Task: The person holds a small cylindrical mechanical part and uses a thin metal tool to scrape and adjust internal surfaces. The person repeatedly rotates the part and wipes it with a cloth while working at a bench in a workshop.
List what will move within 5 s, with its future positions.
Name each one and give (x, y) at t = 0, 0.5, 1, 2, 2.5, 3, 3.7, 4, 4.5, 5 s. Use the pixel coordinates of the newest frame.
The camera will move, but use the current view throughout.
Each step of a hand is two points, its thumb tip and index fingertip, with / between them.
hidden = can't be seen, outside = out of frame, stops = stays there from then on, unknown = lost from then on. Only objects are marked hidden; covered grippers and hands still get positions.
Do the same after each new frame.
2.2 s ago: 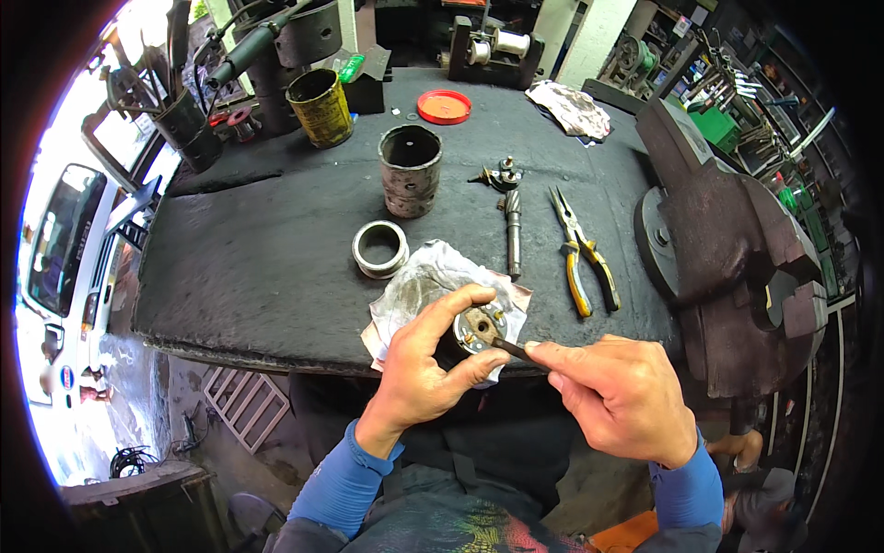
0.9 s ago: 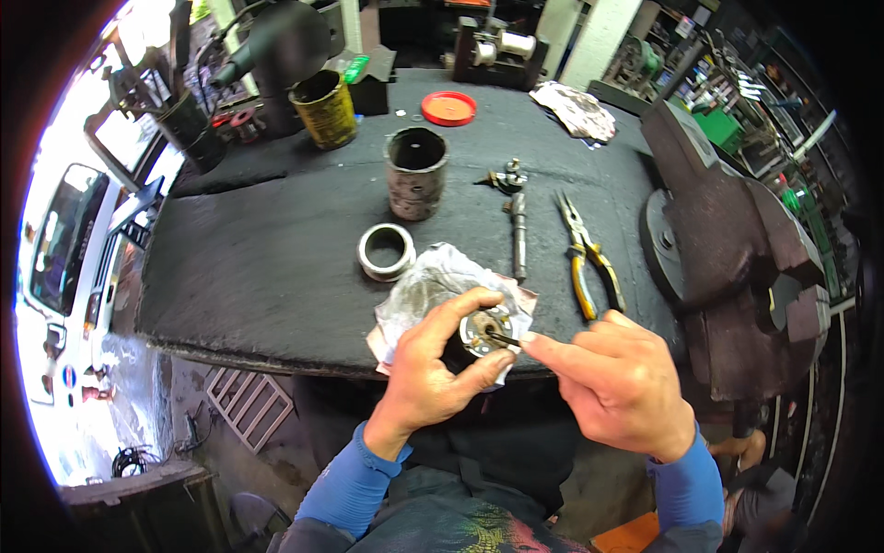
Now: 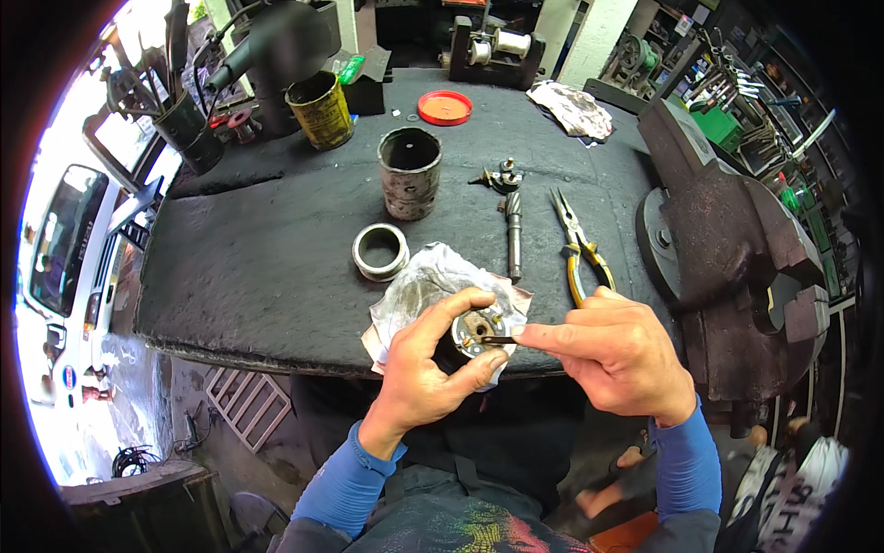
black cylindrical part with silver end: (474, 336) (471, 335) (474, 336) (472, 337) (474, 336) (473, 334) (472, 334) (458, 333) (450, 322) (455, 326)
thin flat metal scraping tool: (504, 340) (514, 332) (515, 340) (521, 344) (519, 351) (525, 341) (497, 330) (487, 346) (474, 325) (479, 331)
left hand: (499, 360)/(484, 299) (499, 360)/(484, 298) (499, 358)/(485, 297) (499, 358)/(485, 296) (500, 358)/(485, 296) (501, 360)/(488, 294) (500, 360)/(485, 294) (480, 354)/(467, 298) (467, 343)/(451, 294) (477, 347)/(464, 297)
right hand: (563, 351)/(525, 335) (554, 345)/(525, 328) (551, 350)/(524, 328) (558, 366)/(528, 341) (557, 364)/(530, 339) (554, 366)/(530, 340) (543, 377)/(515, 341) (515, 398)/(507, 351) (503, 385)/(494, 336) (512, 378)/(497, 338)

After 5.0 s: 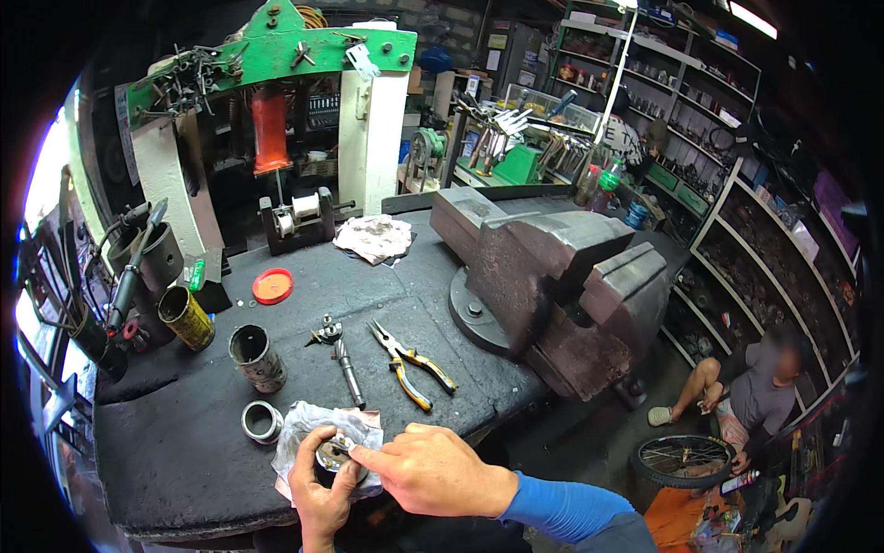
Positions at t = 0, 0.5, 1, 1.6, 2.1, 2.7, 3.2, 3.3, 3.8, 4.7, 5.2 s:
black cylindrical part with silver end: (334, 455) (333, 454) (329, 453) (330, 453) (327, 452) (329, 455) (330, 454) (330, 454) (330, 455) (311, 452) (337, 459)
left hand: (357, 463)/(332, 432) (352, 462)/(327, 433) (347, 459)/(323, 431) (342, 459)/(319, 432) (344, 455)/(317, 428) (345, 461)/(319, 432) (346, 460)/(317, 431) (345, 460)/(317, 431) (345, 461)/(317, 432) (323, 455)/(302, 421) (362, 469)/(335, 432)
right hand: (385, 475)/(357, 452) (385, 474)/(355, 451) (379, 471)/(349, 445) (380, 476)/(356, 450) (367, 469)/(346, 449) (370, 468)/(345, 448) (377, 474)/(353, 452) (369, 472)/(343, 448) (367, 469)/(343, 445) (358, 479)/(353, 467) (384, 481)/(353, 453)

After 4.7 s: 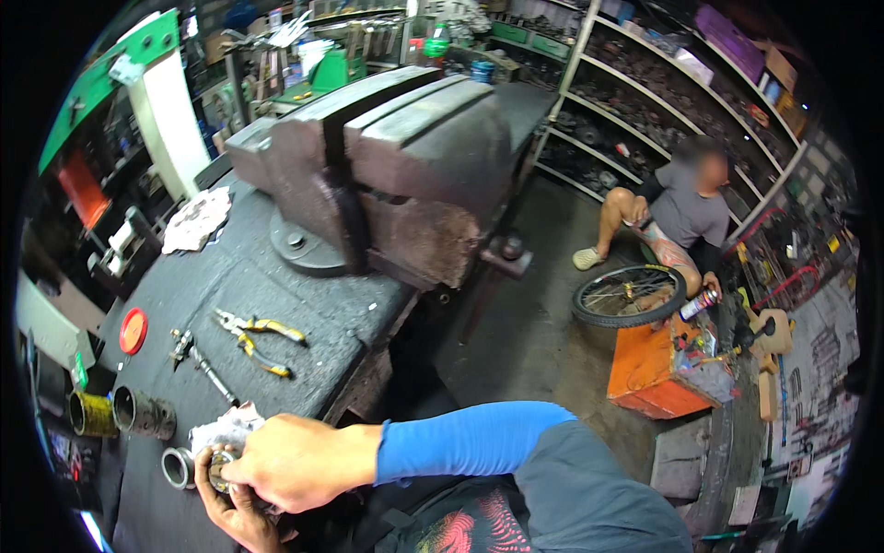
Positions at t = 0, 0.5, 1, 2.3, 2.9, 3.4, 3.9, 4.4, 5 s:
black cylindrical part with silver end: (226, 473) (244, 470) (247, 466) (251, 472) (249, 466) stops
thin flat metal scraping tool: (230, 467) (232, 471) (253, 465) (252, 471) (252, 466) (249, 467) (247, 465) (243, 458) (239, 447)
left hand: (232, 472)/(207, 447) (264, 469)/(230, 443) (272, 465)/(230, 439) (277, 474)/(233, 445) (276, 471)/(232, 441) (272, 472)/(229, 441) (271, 468)/(228, 439) stops
right hand: (262, 484)/(252, 473) (279, 477)/(237, 462) (292, 466)/(246, 458) (290, 470)/(244, 466) (295, 475)/(243, 463) (293, 479)/(241, 465) (283, 475)/(241, 466) (283, 463)/(244, 458) (282, 437)/(233, 444)

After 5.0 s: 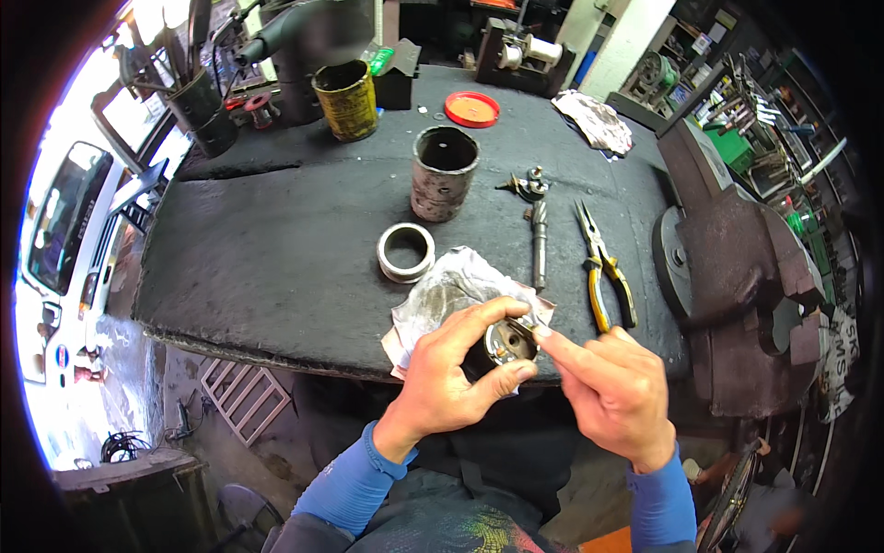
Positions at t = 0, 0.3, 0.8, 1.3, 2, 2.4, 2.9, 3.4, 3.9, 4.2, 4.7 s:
black cylindrical part with silver end: (503, 346) (497, 344) (498, 343) (495, 344) (471, 327) (460, 320) (461, 330) (495, 341) (499, 347) stops
thin flat metal scraping tool: (526, 333) (519, 330) (524, 336) (522, 346) (516, 343) (511, 335) (496, 333) (525, 341) (536, 347) (541, 342) (535, 359)
left hand: (528, 372)/(516, 306) (528, 374)/(516, 308) (526, 369)/(513, 305) (524, 372)/(511, 307) (488, 339)/(473, 292) (474, 328)/(462, 285) (476, 339)/(462, 291) (515, 367)/(503, 307) (528, 378)/(511, 310) stops
right hand: (570, 373)/(546, 335) (565, 376)/(541, 338) (565, 385)/(545, 342) (556, 393)/(538, 353) (521, 391)/(518, 347) (516, 385)/(514, 337) (506, 388)/(511, 352) (562, 383)/(546, 349) (568, 350)/(566, 343) (551, 357)/(563, 351) (551, 365)/(561, 352)

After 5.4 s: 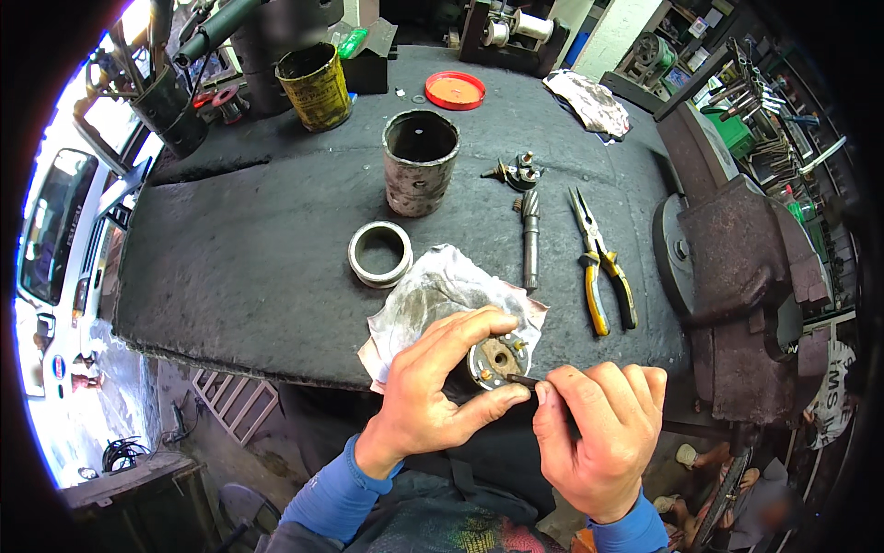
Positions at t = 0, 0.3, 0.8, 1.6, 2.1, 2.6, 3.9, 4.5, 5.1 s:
thin flat metal scraping tool: (526, 382) (521, 378) (522, 378) (513, 368) (512, 366) (524, 369) (545, 379) (540, 371) (537, 350)
left hand: (522, 397)/(506, 321) (518, 397)/(501, 321) (517, 394)/(500, 318) (519, 395)/(501, 319) (519, 393)/(503, 318) (521, 396)/(505, 319) (528, 400)/(507, 322) (530, 398)/(511, 319) (530, 404)/(504, 301)
right hand: (542, 394)/(554, 381) (534, 390)/(550, 376) (538, 391)/(551, 378) (531, 383)/(543, 372) (538, 385)/(549, 371) (547, 378)/(556, 363) (551, 388)/(565, 370) (548, 382)/(562, 369) (552, 369)/(563, 360)

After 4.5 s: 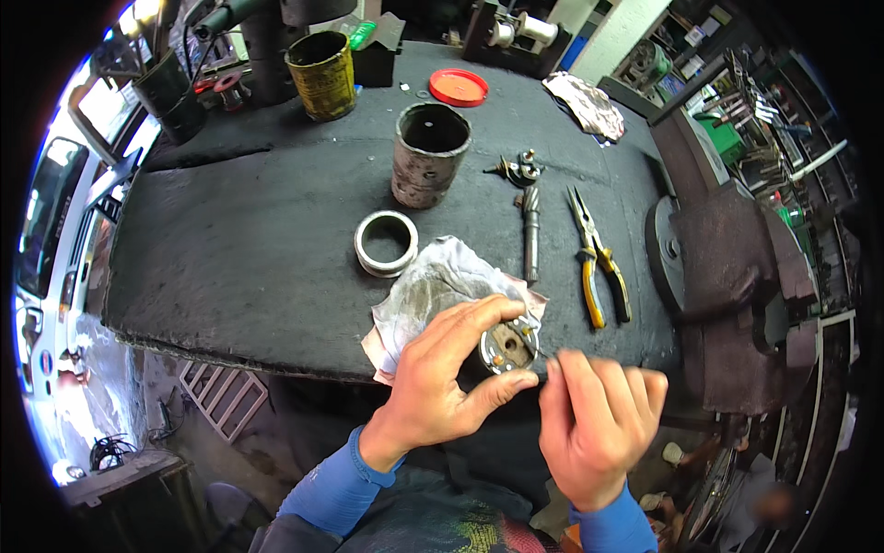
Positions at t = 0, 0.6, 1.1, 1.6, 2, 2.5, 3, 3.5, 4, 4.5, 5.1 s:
black cylindrical part with silver end: (501, 350) (500, 345) (506, 342) (523, 366) (497, 341) (486, 334) (492, 339) (498, 338) stops
thin flat metal scraping tool: (540, 358) (537, 337) (640, 376) (597, 388) (578, 396) (585, 354) (564, 316) (569, 312) (570, 305) (578, 302) (573, 317)
left hand: (531, 385)/(512, 308) (530, 391)/(504, 289) (540, 376)/(479, 248) (540, 389)/(512, 273) (530, 377)/(505, 282) (511, 357)/(468, 286) (501, 371)/(471, 275) (498, 372)/(482, 273) (497, 369)/(481, 266) (495, 372)/(485, 267) (498, 370)/(492, 292)
right hand: (548, 368)/(563, 355) (551, 356)/(562, 347) (633, 382)/(632, 380) (599, 394)/(596, 393) (582, 400)/(580, 395) (527, 383)/(543, 305) (507, 373)/(510, 293) (507, 371)/(519, 287) (517, 369)/(516, 291) (514, 372)/(521, 290) (529, 376)/(516, 293)

